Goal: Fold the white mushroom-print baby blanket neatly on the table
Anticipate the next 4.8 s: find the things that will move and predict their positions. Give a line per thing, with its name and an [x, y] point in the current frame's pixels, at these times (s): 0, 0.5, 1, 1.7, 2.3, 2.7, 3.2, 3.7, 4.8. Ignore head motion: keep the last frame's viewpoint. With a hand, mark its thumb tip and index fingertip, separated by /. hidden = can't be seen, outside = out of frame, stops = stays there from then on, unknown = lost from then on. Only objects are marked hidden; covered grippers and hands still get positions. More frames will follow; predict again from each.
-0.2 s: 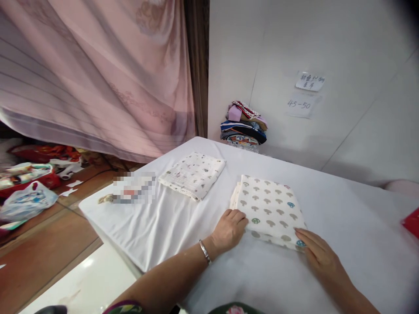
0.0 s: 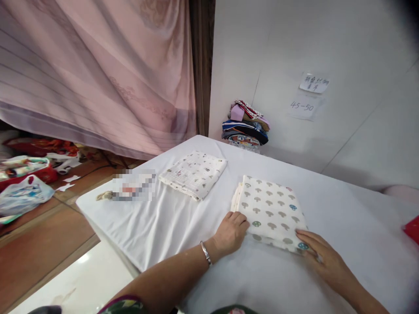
white mushroom-print baby blanket: [270, 212] [269, 211] [270, 209] [271, 211] [269, 214] [272, 194] [271, 202] [269, 201] [269, 200]
left hand: [243, 231]/[248, 229] [246, 232]/[247, 226] [247, 186]/[243, 191] [254, 181]/[254, 186] [253, 182]/[238, 175] [259, 165]/[248, 149] [237, 209]/[254, 200] [244, 215]/[250, 210] [259, 221]/[263, 219]
right hand: [304, 249]/[296, 236] [250, 221]/[246, 206] [253, 225]/[248, 207] [255, 226]/[247, 211] [287, 191]/[295, 187] [300, 178]/[306, 166] [308, 236]/[300, 222] [291, 234]/[284, 225] [295, 227]/[286, 231]

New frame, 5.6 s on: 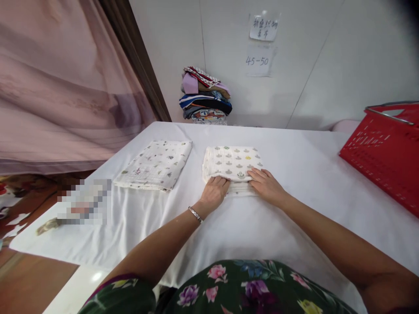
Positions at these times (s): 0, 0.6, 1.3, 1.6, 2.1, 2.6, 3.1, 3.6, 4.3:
left hand: [226, 188]/[230, 184] [227, 189]/[227, 187] [225, 186]/[229, 183] [225, 189]/[229, 187] [224, 190]/[231, 185] [225, 190]/[231, 186] [226, 190]/[234, 184] [229, 194]/[232, 194] [231, 198]/[235, 193]
right hand: [254, 184]/[251, 186] [252, 186]/[251, 188] [252, 183]/[250, 185] [252, 187]/[250, 188] [256, 185]/[250, 187] [259, 189]/[251, 190] [258, 187]/[252, 188] [259, 191]/[253, 193] [235, 188]/[223, 183]

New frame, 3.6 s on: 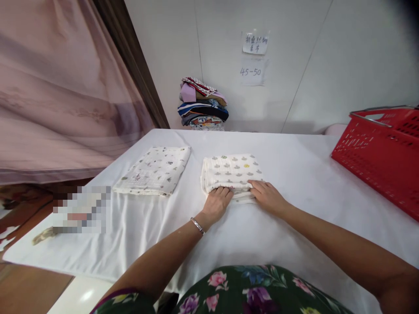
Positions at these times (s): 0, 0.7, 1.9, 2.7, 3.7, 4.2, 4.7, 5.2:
left hand: [229, 197]/[231, 197] [231, 200]/[234, 196] [223, 202]/[226, 192] [210, 173]/[207, 176] [208, 171]/[206, 175] [212, 173]/[206, 175] [211, 173]/[207, 173] [206, 173]/[202, 172]
right hand: [257, 193]/[252, 196] [234, 191]/[222, 186] [233, 205]/[225, 194] [254, 204]/[251, 186] [260, 196]/[257, 186] stops

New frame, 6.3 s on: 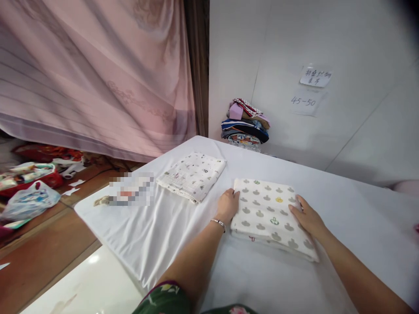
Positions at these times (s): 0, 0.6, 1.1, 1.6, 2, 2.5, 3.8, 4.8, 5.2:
left hand: [238, 193]/[236, 197] [242, 197]/[241, 202] [242, 192]/[238, 192] [240, 186]/[241, 192] [241, 186]/[240, 191] [237, 192]/[238, 197] [240, 211]/[239, 218] [240, 213]/[242, 218] [240, 208]/[239, 219]
right hand: [290, 204]/[296, 195] [284, 187]/[292, 182] [252, 189]/[248, 181] [251, 191]/[248, 182] [244, 220]/[239, 205] [246, 237]/[242, 215] [248, 218]/[248, 221] [248, 217]/[248, 220] [241, 218]/[244, 223]

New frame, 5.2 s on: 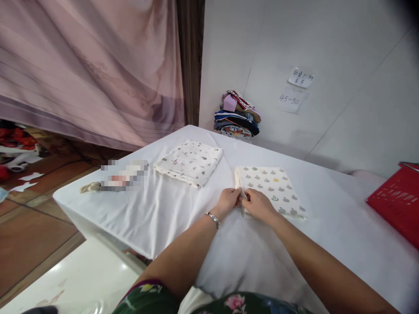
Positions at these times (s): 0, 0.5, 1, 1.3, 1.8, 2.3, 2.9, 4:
white mushroom-print baby blanket: [268, 190] [268, 191] [269, 191] [269, 191] [270, 190] [264, 192] [267, 192] [282, 202]
left hand: [241, 190]/[241, 199] [242, 194]/[241, 200] [243, 178]/[240, 183] [241, 171]/[240, 176] [239, 169]/[235, 173] [239, 170]/[243, 168] [238, 183]/[240, 180] [252, 208]/[251, 191]
right hand: [243, 198]/[246, 202] [246, 215]/[241, 201] [247, 215]/[240, 201] [245, 216]/[238, 202] [244, 217]/[237, 203] [269, 207]/[265, 194] [300, 186]/[303, 176] [329, 229]/[324, 219]

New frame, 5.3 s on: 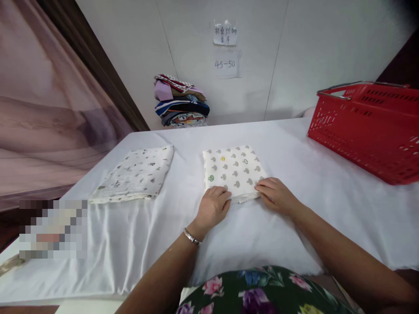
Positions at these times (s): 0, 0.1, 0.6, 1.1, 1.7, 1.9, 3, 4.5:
right hand: [263, 194]/[254, 191] [263, 195]/[254, 191] [263, 191]/[253, 187] [263, 189]/[255, 187] [263, 194]/[255, 192] [262, 193]/[254, 191] [253, 193]/[247, 192] [254, 195]/[248, 195]

